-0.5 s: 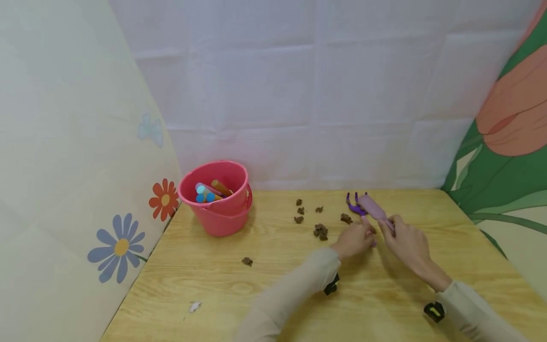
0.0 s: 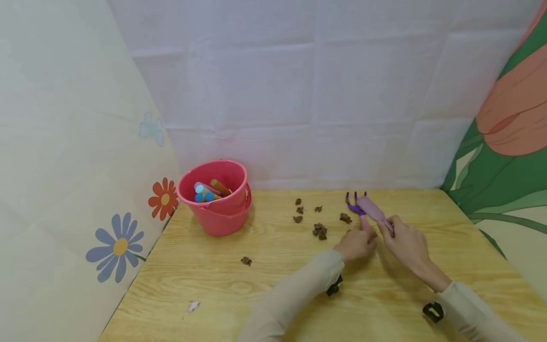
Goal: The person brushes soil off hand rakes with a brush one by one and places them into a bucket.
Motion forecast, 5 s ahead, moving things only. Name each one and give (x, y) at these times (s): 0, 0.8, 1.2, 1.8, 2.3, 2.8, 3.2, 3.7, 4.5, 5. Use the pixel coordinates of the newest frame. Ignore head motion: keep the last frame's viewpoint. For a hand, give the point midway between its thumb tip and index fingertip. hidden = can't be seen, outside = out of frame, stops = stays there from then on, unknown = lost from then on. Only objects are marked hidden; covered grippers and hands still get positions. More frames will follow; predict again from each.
purple hand rake with pink handle: (362, 218) (361, 216) (360, 215) (354, 212) (343, 209) (332, 205) (321, 210) (314, 213) (310, 218) (310, 225)
mauve cleaning brush: (376, 213) (377, 214) (378, 214) (374, 215) (373, 214) (366, 215) (358, 216) (351, 215) (343, 216) (342, 214)
left hand: (382, 240) (374, 231) (373, 229) (362, 223) (347, 217) (338, 214) (327, 218) (321, 222) (316, 231) (315, 237)
right hand: (389, 225) (390, 227) (390, 228) (386, 228) (386, 228) (379, 229) (370, 230) (365, 229) (355, 226) (352, 221)

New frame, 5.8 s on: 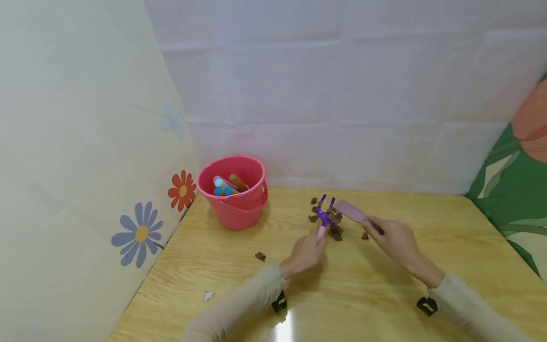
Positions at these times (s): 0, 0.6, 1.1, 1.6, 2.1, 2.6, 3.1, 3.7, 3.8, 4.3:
mauve cleaning brush: (357, 215) (362, 212) (361, 212) (357, 214) (365, 206) (369, 210) (365, 212) (364, 211) (355, 214) (364, 213)
right hand: (367, 224) (368, 222) (368, 224) (368, 226) (376, 220) (377, 221) (375, 221) (376, 223) (371, 224) (375, 223)

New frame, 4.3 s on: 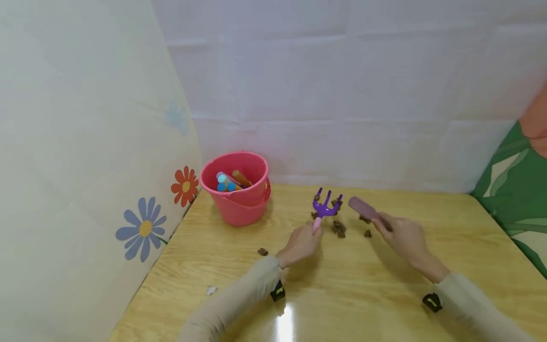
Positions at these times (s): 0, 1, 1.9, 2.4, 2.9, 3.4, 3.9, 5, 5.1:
purple hand rake with pink handle: (319, 219) (321, 225) (323, 225) (326, 226) (327, 227) (327, 228) stops
mauve cleaning brush: (368, 211) (376, 204) (366, 205) (341, 213) (341, 212) (341, 214) (346, 215) (355, 205) (356, 205)
left hand: (323, 234) (325, 237) (325, 237) (329, 240) (330, 242) (331, 242) (332, 243) stops
right hand: (379, 220) (381, 215) (376, 216) (352, 220) (352, 217) (354, 217) (357, 218) (366, 214) (367, 215)

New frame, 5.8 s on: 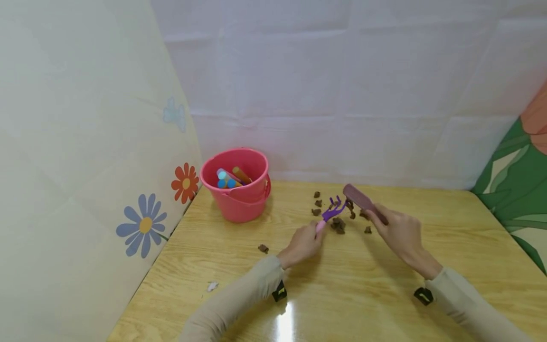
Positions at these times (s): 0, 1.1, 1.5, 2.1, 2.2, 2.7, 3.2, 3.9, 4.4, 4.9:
mauve cleaning brush: (364, 201) (354, 215) (367, 206) (354, 209) (355, 211) (360, 208) (368, 205) (361, 209) (342, 210) (344, 210)
left hand: (325, 234) (324, 233) (323, 234) (324, 235) (324, 236) (327, 237) (325, 237) (324, 238) (328, 241) (330, 245)
right hand: (374, 211) (367, 224) (374, 217) (368, 217) (369, 217) (372, 216) (375, 214) (372, 217) (357, 216) (359, 216)

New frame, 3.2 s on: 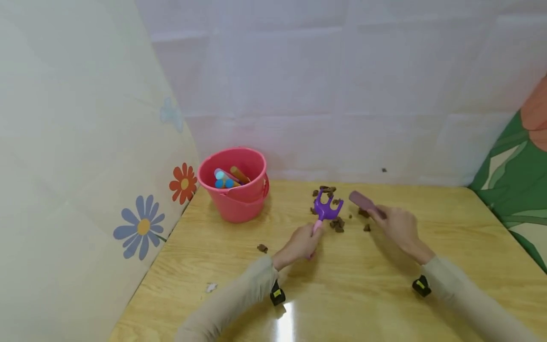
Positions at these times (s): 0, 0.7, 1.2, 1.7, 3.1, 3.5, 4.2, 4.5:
purple hand rake with pink handle: (320, 221) (318, 223) (322, 227) (324, 232) (321, 230) (321, 230) (318, 217) (318, 220)
mauve cleaning brush: (367, 203) (360, 207) (341, 209) (343, 209) (361, 206) (361, 211) stops
left hand: (324, 236) (323, 237) (327, 240) (329, 244) (327, 243) (326, 242) (328, 226) (329, 222)
right hand: (374, 213) (371, 215) (356, 214) (358, 215) (372, 216) (373, 220) stops

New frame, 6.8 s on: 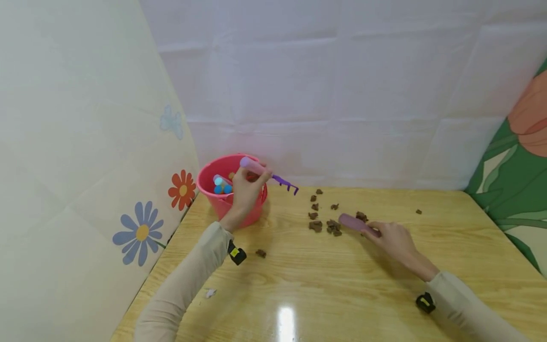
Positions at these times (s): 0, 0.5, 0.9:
purple hand rake with pink handle: (268, 175) (250, 166) hidden
left hand: (269, 169) (247, 158) unknown

